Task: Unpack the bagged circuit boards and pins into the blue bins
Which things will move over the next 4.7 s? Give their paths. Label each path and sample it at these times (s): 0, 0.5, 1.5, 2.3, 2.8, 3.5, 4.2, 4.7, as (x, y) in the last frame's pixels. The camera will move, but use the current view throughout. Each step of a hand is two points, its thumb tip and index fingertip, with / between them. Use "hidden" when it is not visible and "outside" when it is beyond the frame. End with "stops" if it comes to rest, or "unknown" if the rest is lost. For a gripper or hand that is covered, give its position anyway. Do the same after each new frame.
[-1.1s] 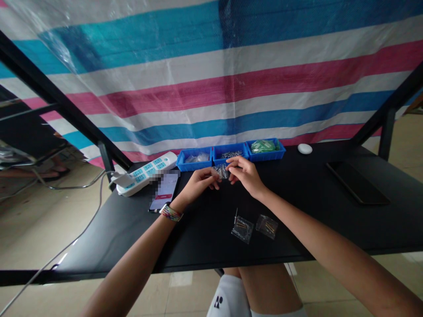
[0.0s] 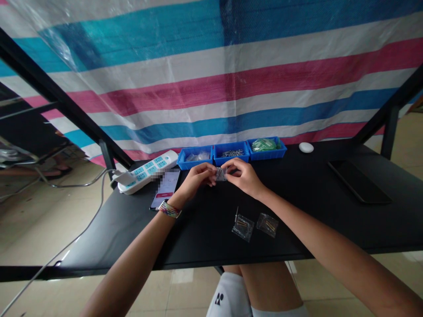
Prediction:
small clear bag of pins: (243, 227) (243, 227) (243, 227) (243, 227) (243, 227) (243, 227) (242, 222) (225, 175)
single metal pin: (237, 210) (231, 202) (217, 186) (219, 172) (220, 167) hidden hidden hidden
left hand: (216, 171)/(216, 172) (194, 157)/(191, 159) (190, 160)/(194, 156) (215, 167)/(214, 179) (216, 170)/(212, 172) (217, 173)/(216, 167) (240, 221)/(242, 217) (223, 176)/(219, 175)
right hand: (226, 176)/(223, 171) (239, 219)/(233, 223) (219, 183)/(221, 183) (224, 174)/(226, 173) (229, 166)/(231, 166) (232, 164)/(235, 164) (238, 159)/(237, 159) (230, 166)/(228, 166)

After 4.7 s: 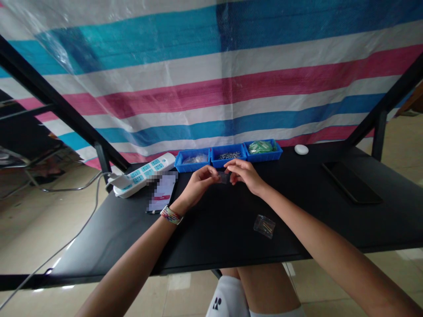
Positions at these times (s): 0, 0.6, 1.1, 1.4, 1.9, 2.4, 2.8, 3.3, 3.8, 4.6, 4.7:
small clear bag of pins: (223, 177) (217, 175) (222, 180) (218, 174) (192, 159) hidden hidden hidden hidden hidden hidden
small clear bag of pins: (264, 226) (264, 226) (264, 226) (264, 226) (264, 226) (264, 226) (243, 196) (220, 174) (219, 178) (222, 175) (222, 176)
left hand: (221, 178)/(217, 177) (210, 168)/(210, 179) (219, 175)/(218, 176) (214, 172)/(211, 173) (191, 160)/(188, 160) (250, 225)/(260, 215) (239, 197)/(241, 197) (219, 173)/(216, 179) (215, 169)/(215, 182) (219, 175)/(218, 175) (220, 176)/(219, 175)
right hand: (227, 168)/(225, 168) (222, 175)/(223, 173) (225, 176)/(222, 176) (225, 174)/(221, 171) (226, 174)/(222, 173) (236, 165)/(232, 165) (233, 168)/(229, 168) (221, 175)/(224, 174) (222, 177)/(221, 177) (227, 166)/(223, 170) (224, 169)/(223, 172)

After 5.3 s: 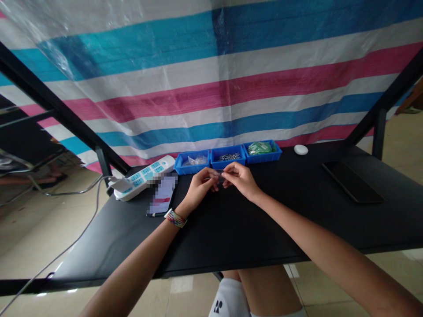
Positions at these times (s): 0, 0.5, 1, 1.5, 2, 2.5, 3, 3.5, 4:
small clear bag of pins: (220, 179) (193, 160) hidden hidden hidden hidden hidden hidden hidden
blue plastic bin: (193, 162) (193, 162) (196, 160) (194, 161) (203, 177) (247, 180) (237, 180) (256, 162) (275, 160)
bunch of clear pin bags: (196, 161) (196, 161) (199, 159) (200, 159) (207, 173) (249, 175) (240, 182) (234, 187) (242, 186)
left hand: (220, 177)/(217, 176) (191, 163)/(185, 157) (199, 167)/(194, 165) (199, 170)/(197, 166) (208, 182)/(207, 181) (256, 194)/(251, 199) (229, 190)/(229, 191) (228, 194)/(219, 177) (246, 199)/(242, 178)
right hand: (222, 174)/(226, 172) (224, 176)/(223, 173) (224, 179)/(221, 177) (225, 181)/(222, 179) (226, 191)/(227, 184) (252, 195)/(247, 180) (241, 191)/(235, 169) (261, 162)/(254, 154) (286, 157)/(279, 157)

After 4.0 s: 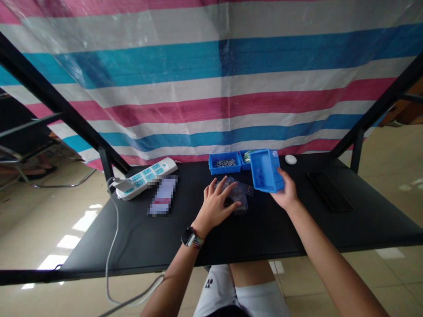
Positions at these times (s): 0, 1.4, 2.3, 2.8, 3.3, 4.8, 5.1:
blue plastic bin: (266, 171) (225, 185) (191, 164) stops
blue plastic bin: (247, 159) (247, 159) (247, 159) (257, 161) hidden (261, 183) (276, 179)
bunch of clear pin bags: (237, 195) (235, 206) (235, 206) (235, 206) (236, 194) (222, 181) (221, 181)
bunch of bagged green circuit boards: (247, 157) (247, 157) (247, 157) (256, 157) hidden (242, 192) (242, 192)
left hand: (239, 204)/(237, 184) (209, 186)/(207, 184) (192, 170)/(184, 168) unknown
right hand: (276, 168)/(270, 167) (263, 176)/(244, 185) (278, 162)/(282, 159) (269, 163)/(272, 162) unknown

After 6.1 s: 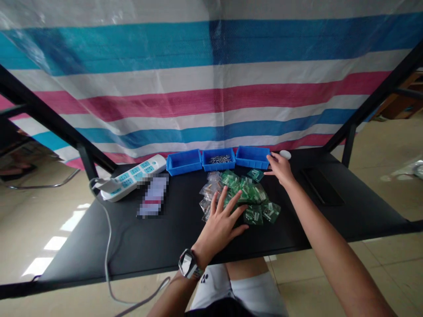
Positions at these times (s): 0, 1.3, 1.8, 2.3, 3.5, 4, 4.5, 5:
bunch of clear pin bags: (210, 195) (219, 208) (220, 215) (218, 226) (197, 211) (209, 217) stops
bunch of bagged green circuit boards: (246, 197) (240, 202) (243, 202) (227, 200) (230, 196) (225, 195) stops
left hand: (246, 227)/(248, 208) (237, 193)/(239, 180) (248, 185)/(250, 177) (217, 174)/(220, 178) (237, 215)/(238, 193) (201, 168)/(200, 160) (199, 170)/(199, 161) (192, 169)/(196, 162)
right hand: (268, 156)/(268, 154) (243, 204)/(242, 185) (243, 220)/(238, 197) (236, 198)/(233, 191) (246, 166)/(242, 159) (243, 164)/(246, 165) (232, 167)/(227, 160) (225, 162)/(222, 164)

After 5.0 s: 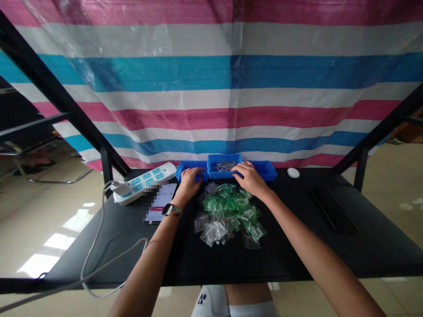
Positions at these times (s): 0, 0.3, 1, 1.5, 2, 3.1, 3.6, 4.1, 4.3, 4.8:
blue plastic bin: (225, 166) (237, 186) (291, 212) (294, 210) (264, 203) (282, 198) (262, 170) (226, 168) stops
bunch of bagged green circuit boards: (231, 207) (231, 207) (233, 210) (226, 208) (228, 206) (226, 215) (229, 215) (236, 214) (233, 210) (233, 210)
bunch of loose metal pins: (225, 166) (236, 187) (286, 213) (291, 213) (261, 206) (248, 227) stops
left hand: (201, 179)/(205, 172) (209, 179)/(215, 173) (262, 203)/(262, 184) (248, 212)/(250, 203) (226, 186)/(221, 182) (243, 195)/(245, 196) (253, 213)/(251, 202) (234, 199)/(231, 187) (229, 199)/(226, 187) (204, 192)/(209, 187)
right hand: (234, 174)/(231, 176) (251, 198)/(244, 198) (313, 218)/(306, 211) (301, 222)/(314, 214) (260, 220)/(279, 206) (278, 214)/(301, 203) (278, 172)/(282, 161) (235, 155)/(235, 149) (237, 161)/(237, 151) (267, 210)/(264, 207)

